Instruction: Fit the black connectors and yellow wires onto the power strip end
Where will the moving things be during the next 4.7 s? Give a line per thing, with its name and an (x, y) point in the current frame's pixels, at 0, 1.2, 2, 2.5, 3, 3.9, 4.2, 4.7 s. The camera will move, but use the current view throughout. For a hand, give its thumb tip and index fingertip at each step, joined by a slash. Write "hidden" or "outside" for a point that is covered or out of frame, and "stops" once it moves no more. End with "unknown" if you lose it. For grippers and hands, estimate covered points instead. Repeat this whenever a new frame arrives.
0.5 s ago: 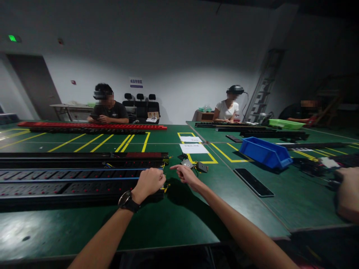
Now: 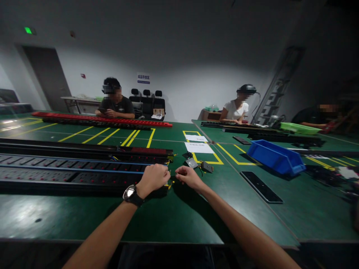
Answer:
left hand: (168, 172)/(163, 176) (172, 170)/(165, 177) (172, 170)/(166, 177) (172, 170)/(166, 177) (172, 170)/(166, 177) (186, 200)/(180, 200) (186, 201)/(180, 201) (179, 186)/(173, 178)
right hand: (176, 176)/(176, 173) (176, 173)/(175, 169) (175, 172)/(173, 171) (171, 174)/(171, 176) (170, 176)/(170, 179) (172, 175)/(173, 183) (172, 173)/(173, 183) (177, 164)/(175, 176)

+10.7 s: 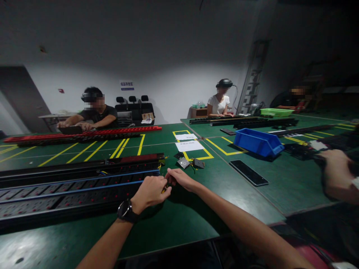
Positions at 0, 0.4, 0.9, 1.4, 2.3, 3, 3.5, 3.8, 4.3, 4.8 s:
small black connector: hidden hidden hidden hidden hidden (176, 176) (177, 184) (172, 189) stops
left hand: (170, 188)/(165, 188) (170, 187)/(165, 188) (170, 187)/(164, 189) (170, 187)/(163, 190) (170, 186)/(163, 190) (168, 187)/(162, 190) (174, 193)/(163, 191) (177, 201)/(163, 191) (171, 194)/(163, 190) (169, 193)/(164, 189)
right hand: (166, 168)/(166, 180) (166, 168)/(166, 180) (166, 169)/(165, 180) (191, 156)/(190, 155) (183, 165)/(185, 168) (180, 173)/(179, 165) (181, 187)/(178, 183) (176, 194)/(173, 190) (174, 195)/(174, 189) (174, 197)/(175, 189)

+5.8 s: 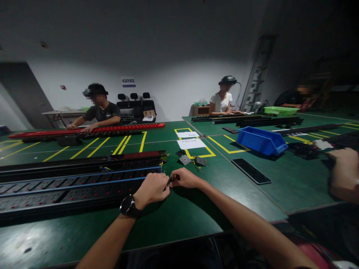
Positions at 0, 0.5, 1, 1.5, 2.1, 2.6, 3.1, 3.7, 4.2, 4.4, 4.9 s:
small black connector: (170, 182) (170, 182) (168, 183) (169, 182) (169, 182) (169, 182) (169, 182) (169, 183) (168, 190) stops
left hand: (167, 186)/(164, 186) (168, 185)/(162, 187) (166, 187)/(163, 188) (165, 187)/(163, 188) (166, 187)/(163, 188) (166, 187)/(163, 188) (166, 187)/(163, 188) (173, 184)/(165, 186) (170, 173)/(162, 181) (167, 169)/(160, 178) (167, 170)/(161, 180)
right hand: (171, 186)/(172, 183) (171, 187)/(172, 183) (171, 187)/(172, 183) (171, 187)/(171, 183) (171, 187)/(171, 183) (171, 187)/(171, 183) (171, 187)/(171, 183) (174, 185)/(171, 182) (170, 187)/(173, 183) (170, 187)/(172, 182) (179, 166)/(180, 167)

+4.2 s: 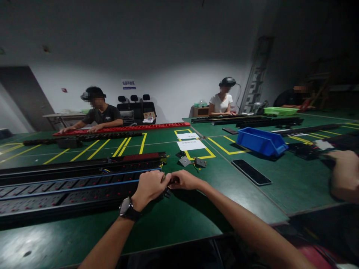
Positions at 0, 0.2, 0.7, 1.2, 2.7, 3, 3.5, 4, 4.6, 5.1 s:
short yellow wire: (198, 167) (198, 167) hidden hidden (169, 170) (167, 172) (169, 170) (162, 168) (163, 164) (163, 167)
left hand: (170, 175)/(161, 183) (166, 171)/(160, 180) (167, 171)/(160, 182) (167, 172)/(160, 182) (163, 170)/(164, 170) (166, 174)/(167, 174) (164, 171)/(164, 172) (158, 166)/(158, 170) (160, 171)/(160, 171) (160, 172)/(160, 173)
right hand: (170, 189)/(173, 184) (170, 189)/(172, 184) (179, 168)/(180, 169) (196, 164)/(195, 164) (172, 171)/(170, 171) (170, 173)/(169, 173) (177, 164)/(176, 158) (177, 167)/(174, 164) (176, 169)/(173, 166) (176, 170)/(173, 168)

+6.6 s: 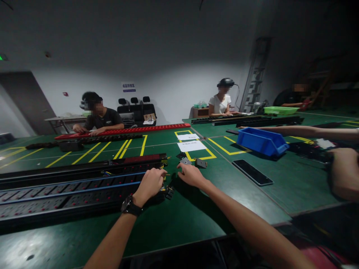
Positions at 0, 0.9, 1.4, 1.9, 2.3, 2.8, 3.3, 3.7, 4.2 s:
square gray-black socket module: (185, 161) (182, 163) (169, 173) (167, 179) stops
left hand: (162, 176)/(167, 175) (163, 176)/(168, 175) (163, 176)/(167, 176) (163, 176)/(167, 176) (163, 176)/(166, 177) (161, 176)/(164, 176) (160, 175)/(160, 177) stops
right hand: (181, 172)/(178, 168) (184, 166)/(189, 161) (173, 170)/(173, 169) (170, 171)/(171, 174) (168, 168)/(169, 175) (170, 166)/(167, 172) (176, 164)/(175, 170) (175, 166)/(174, 171) (174, 167)/(173, 173)

